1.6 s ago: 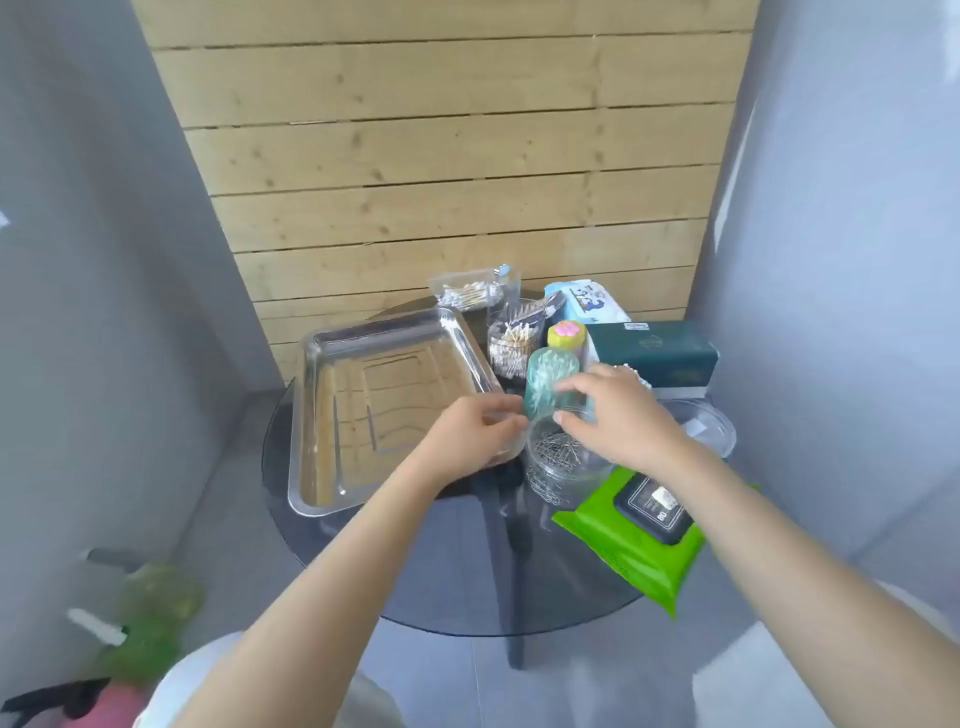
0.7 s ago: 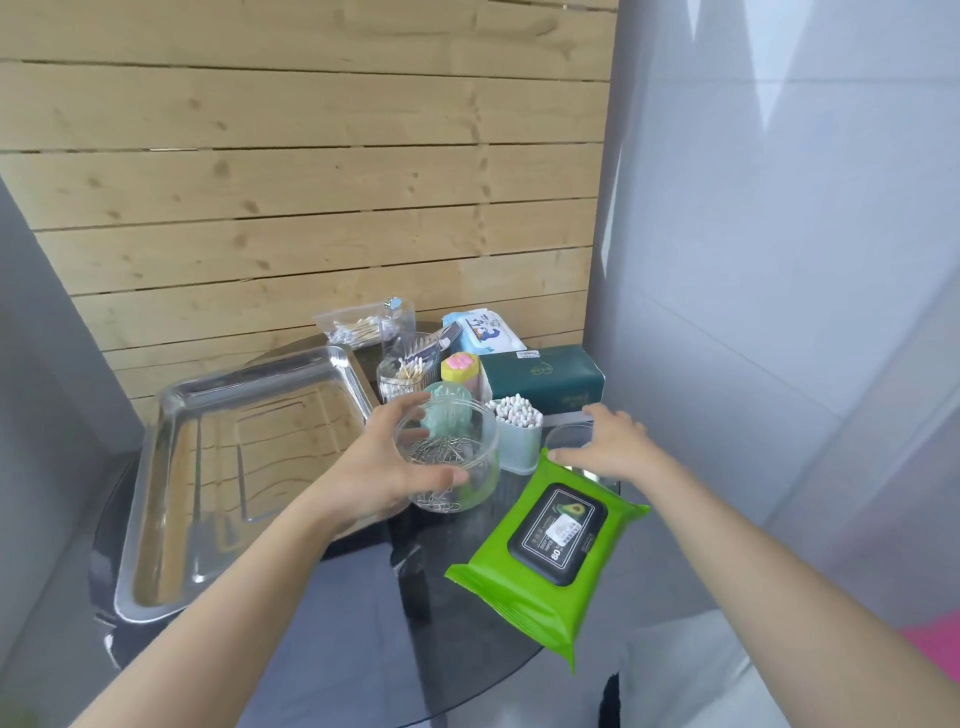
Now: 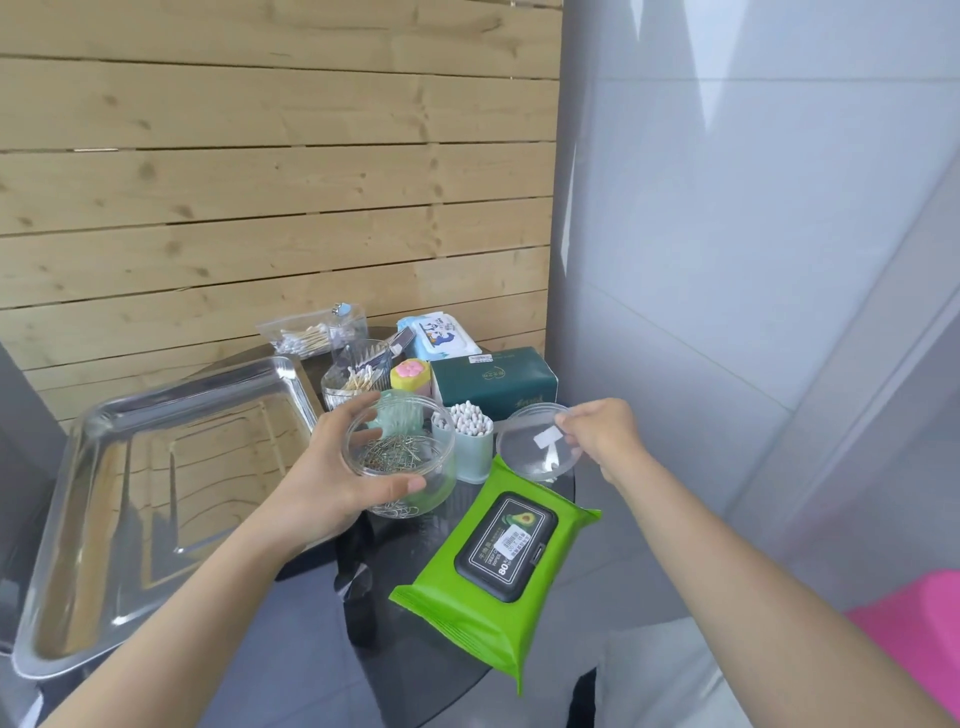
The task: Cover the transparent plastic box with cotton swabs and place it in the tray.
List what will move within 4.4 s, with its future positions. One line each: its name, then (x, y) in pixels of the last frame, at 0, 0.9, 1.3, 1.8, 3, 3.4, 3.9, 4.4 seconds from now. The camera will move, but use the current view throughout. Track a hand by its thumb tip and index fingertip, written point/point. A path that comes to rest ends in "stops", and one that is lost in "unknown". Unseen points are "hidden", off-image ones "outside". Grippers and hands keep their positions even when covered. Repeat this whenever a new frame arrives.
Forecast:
round clear plastic jar: (401, 456) (333, 455) (281, 464) (238, 460) (222, 463) (208, 460) (199, 474) (193, 481)
round clear lid with sticker: (538, 441) (323, 394) (276, 430) (266, 435) (241, 435) (215, 428) (222, 449) (197, 444)
left hand: (422, 487)/(387, 388) (345, 464)/(309, 388) (293, 477)/(279, 402) (276, 493)/(253, 395) (262, 486)/(237, 407) (254, 480)/(203, 394) (236, 505)/(194, 411) (221, 493)/(177, 420)
right hand: (555, 420)/(555, 427) (318, 413)/(315, 379) (262, 459)/(253, 394) (229, 438)/(242, 395) (208, 460)/(222, 401) (169, 456)/(215, 410) (156, 447)/(210, 392) (150, 467)/(192, 393)

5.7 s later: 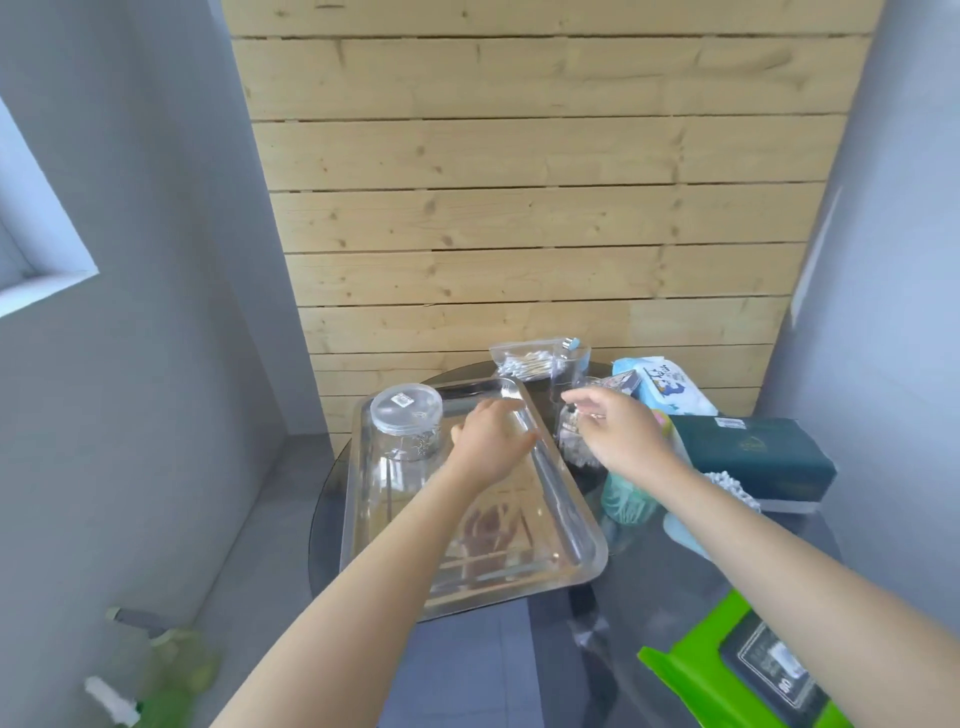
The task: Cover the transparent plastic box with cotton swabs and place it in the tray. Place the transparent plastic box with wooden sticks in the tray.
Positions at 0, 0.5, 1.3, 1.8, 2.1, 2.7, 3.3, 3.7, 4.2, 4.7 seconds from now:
clear rectangular box of wooden swabs: (582, 432) (614, 409) (712, 397) (776, 399) (761, 409) (735, 412) (733, 415) (747, 419) (658, 426) (620, 437)
clear rectangular lid: hidden (627, 525) (627, 525) (627, 525) (627, 525) (627, 525) (628, 510) (642, 469) (605, 409) (611, 425)
translucent green jar: (630, 498) (630, 498) (630, 498) (658, 479) (650, 477) (601, 429) (594, 421) stops
left hand: (538, 428)/(524, 400) (617, 429)/(572, 385) (676, 402)/(624, 336) (686, 463)/(646, 406) (676, 468)/(642, 426) (625, 408)/(586, 379) (604, 481)/(579, 490) (615, 446)/(613, 453) (591, 403)/(597, 409) (600, 396)/(592, 360)
right hand: (586, 415)/(560, 396) (671, 434)/(637, 415) (710, 376)/(663, 385) (779, 376)/(765, 380) (772, 380)/(748, 391) (756, 386)/(729, 399) (756, 387)/(729, 392) (769, 389)/(745, 394) (670, 380)/(689, 375) (636, 379)/(649, 397)

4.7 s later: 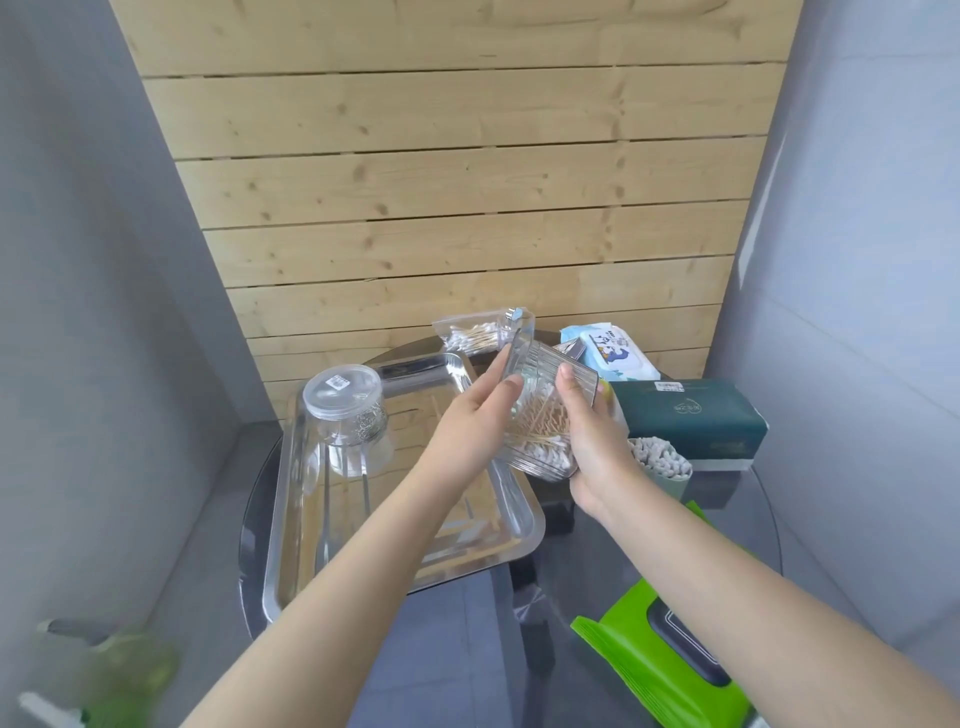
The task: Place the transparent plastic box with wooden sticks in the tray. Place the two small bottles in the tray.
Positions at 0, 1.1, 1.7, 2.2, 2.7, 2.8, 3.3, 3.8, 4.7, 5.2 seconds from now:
clear rectangular box of wooden swabs: (543, 411) (437, 428) (432, 391) (420, 382) (424, 377) stops
clear rectangular lid: (537, 399) (443, 425) (431, 374) (421, 360) (426, 357) (428, 357) (416, 353) stops
translucent green jar: (530, 395) (530, 395) (530, 395) (530, 395) (530, 395) (530, 395) (521, 405) (539, 401) (344, 438) (350, 430)
small pink bottle with yellow cap: (583, 409) (583, 409) (583, 409) (583, 409) (583, 409) (583, 409) (583, 409) (580, 404) (393, 429) (383, 426)
left hand: (519, 371)/(515, 334) (441, 436)/(426, 369) (432, 402)/(429, 354) (399, 377)/(440, 342) (388, 380)/(429, 333) (393, 384)/(427, 333) (515, 393)/(514, 354) (550, 415)/(537, 362) (356, 453)/(318, 399) (351, 428)/(327, 375)
right hand: (556, 351)/(582, 368) (484, 393)/(499, 378) (456, 342)/(465, 341) (451, 350)/(449, 347) (440, 355)/(447, 339) (445, 354)/(450, 338) (566, 380)/(549, 358) (573, 409)/(577, 372) (389, 443)/(390, 397) (401, 436)/(396, 379)

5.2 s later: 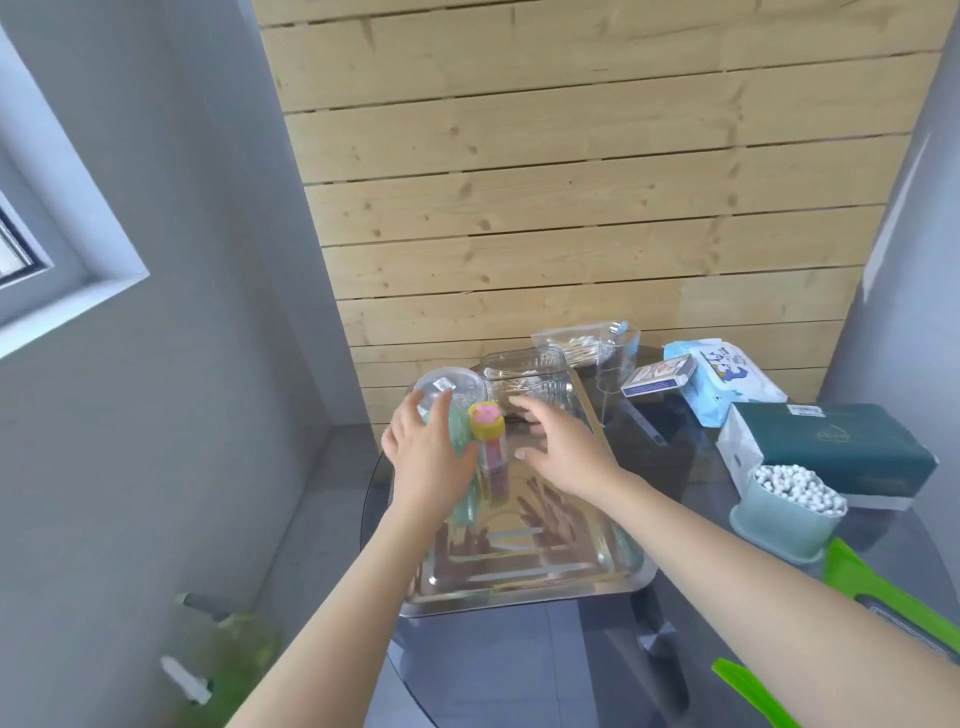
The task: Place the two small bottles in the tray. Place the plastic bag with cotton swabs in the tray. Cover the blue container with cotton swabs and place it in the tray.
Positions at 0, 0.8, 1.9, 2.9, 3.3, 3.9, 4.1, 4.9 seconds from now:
plastic bag of cotton swabs: (579, 347) (593, 342) (596, 293) (553, 396) (562, 443) stops
tall clear cover with knob: (617, 356) (620, 357) (647, 342) (673, 425) (769, 381) (820, 392) (782, 393) (665, 400)
pale blue cotton swab container: (787, 512) (787, 512) (787, 512) (787, 512) (787, 512) (784, 514) (728, 480) (618, 444)
left hand: (470, 437)/(447, 384) (575, 343)/(569, 305) (574, 291)/(583, 303) (567, 425)/(544, 412) (718, 461)/(708, 426) (789, 529)/(760, 482) (737, 492)/(707, 460) (637, 460)/(633, 406)
right hand: (516, 448)/(511, 390) (621, 348)/(632, 307) (637, 320)/(658, 291) (665, 405)/(670, 363) (786, 348)/(807, 312) (826, 361)/(839, 342) (805, 344)/(811, 349) (700, 350)/(688, 364)

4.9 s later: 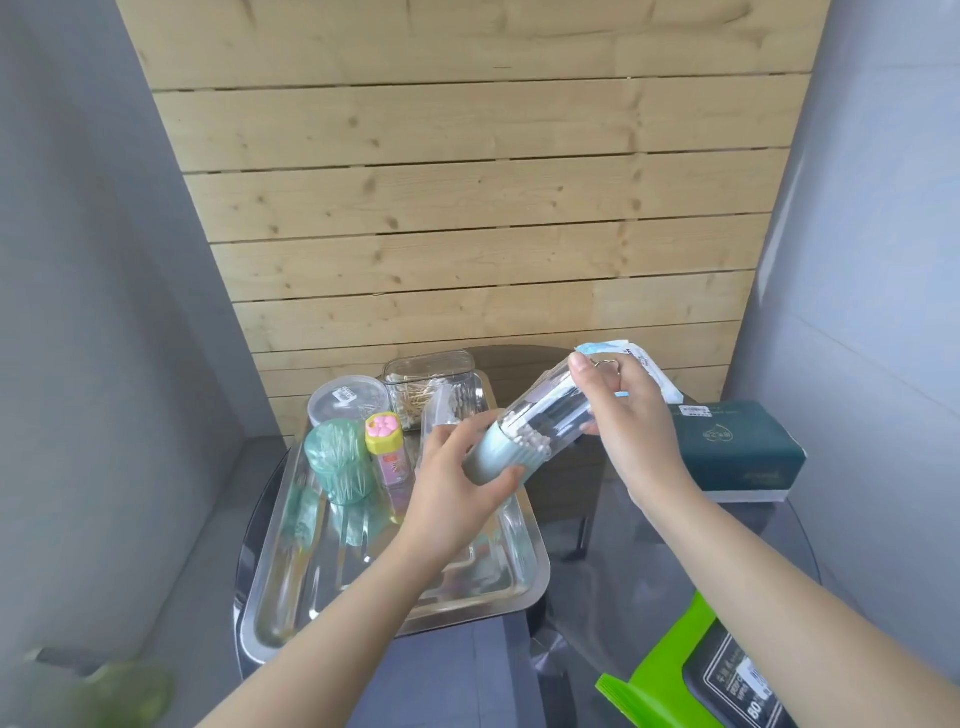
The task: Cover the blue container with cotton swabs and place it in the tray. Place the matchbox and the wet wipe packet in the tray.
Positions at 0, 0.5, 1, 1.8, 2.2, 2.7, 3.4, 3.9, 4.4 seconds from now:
plastic bag of cotton swabs: (442, 413) (442, 413) (442, 413) (427, 424) (420, 419) (413, 413) (417, 443) stops
tall clear cover with knob: (555, 405) (549, 410) (491, 455) (474, 439) (467, 428) (457, 409) stops
pale blue cotton swab container: (506, 453) (521, 448) (478, 486) (474, 481) (471, 462) (464, 440) stops
small printed matchbox: (560, 390) (560, 390) (560, 390) (560, 390) (560, 390) (560, 390) (560, 390) (574, 398) (558, 365)
light blue wet wipe packet: (638, 368) (638, 368) (638, 368) (638, 368) (638, 368) (638, 368) (638, 368) (618, 366) (613, 370)
left hand: (523, 469)/(515, 414) (534, 475)/(512, 417) (478, 500)/(480, 449) (429, 491)/(440, 462) (415, 476)/(428, 463) (438, 467)/(440, 448) (530, 381)/(534, 368) (592, 403)/(561, 374) (579, 378)/(557, 333)
right hand: (574, 355)/(573, 368) (538, 381)/(546, 393) (467, 452)/(475, 415) (477, 462)/(457, 401) (459, 452)/(449, 393) (455, 431)/(451, 364) (579, 385)/(570, 369) (627, 381)/(621, 371) (597, 393)/(606, 344)

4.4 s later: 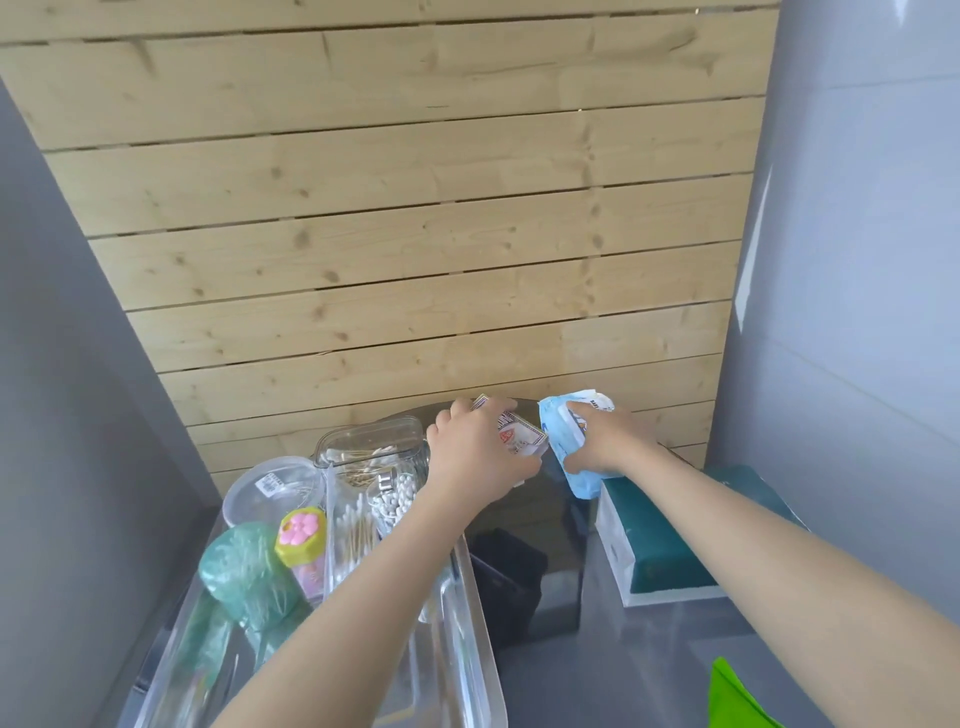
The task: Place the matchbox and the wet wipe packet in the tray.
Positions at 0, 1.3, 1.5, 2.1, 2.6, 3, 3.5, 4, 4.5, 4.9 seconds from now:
small printed matchbox: (514, 432) (235, 722) outside (205, 718) stops
light blue wet wipe packet: (578, 435) (460, 636) (461, 657) outside outside outside stops
bright green wet wipe packet: (735, 699) (735, 699) (735, 699) (735, 699) (735, 699) (690, 663) (625, 644) (404, 558) (389, 601) (357, 641)
left hand: (537, 451)/(510, 396) outside/(278, 661) (239, 703)/(276, 656) (305, 725)/(281, 635) (347, 712)/(356, 630) outside outside (280, 620)/(246, 562) (316, 617)/(291, 570) (432, 578)/(447, 550)
right hand: (563, 461)/(571, 399) (470, 614)/(462, 527) (473, 628)/(462, 536) outside/(302, 673) (399, 713)/(368, 644) outside/(652, 656) outside/(660, 665) (398, 610)/(453, 521) (391, 621)/(416, 549) (524, 534)/(528, 510)

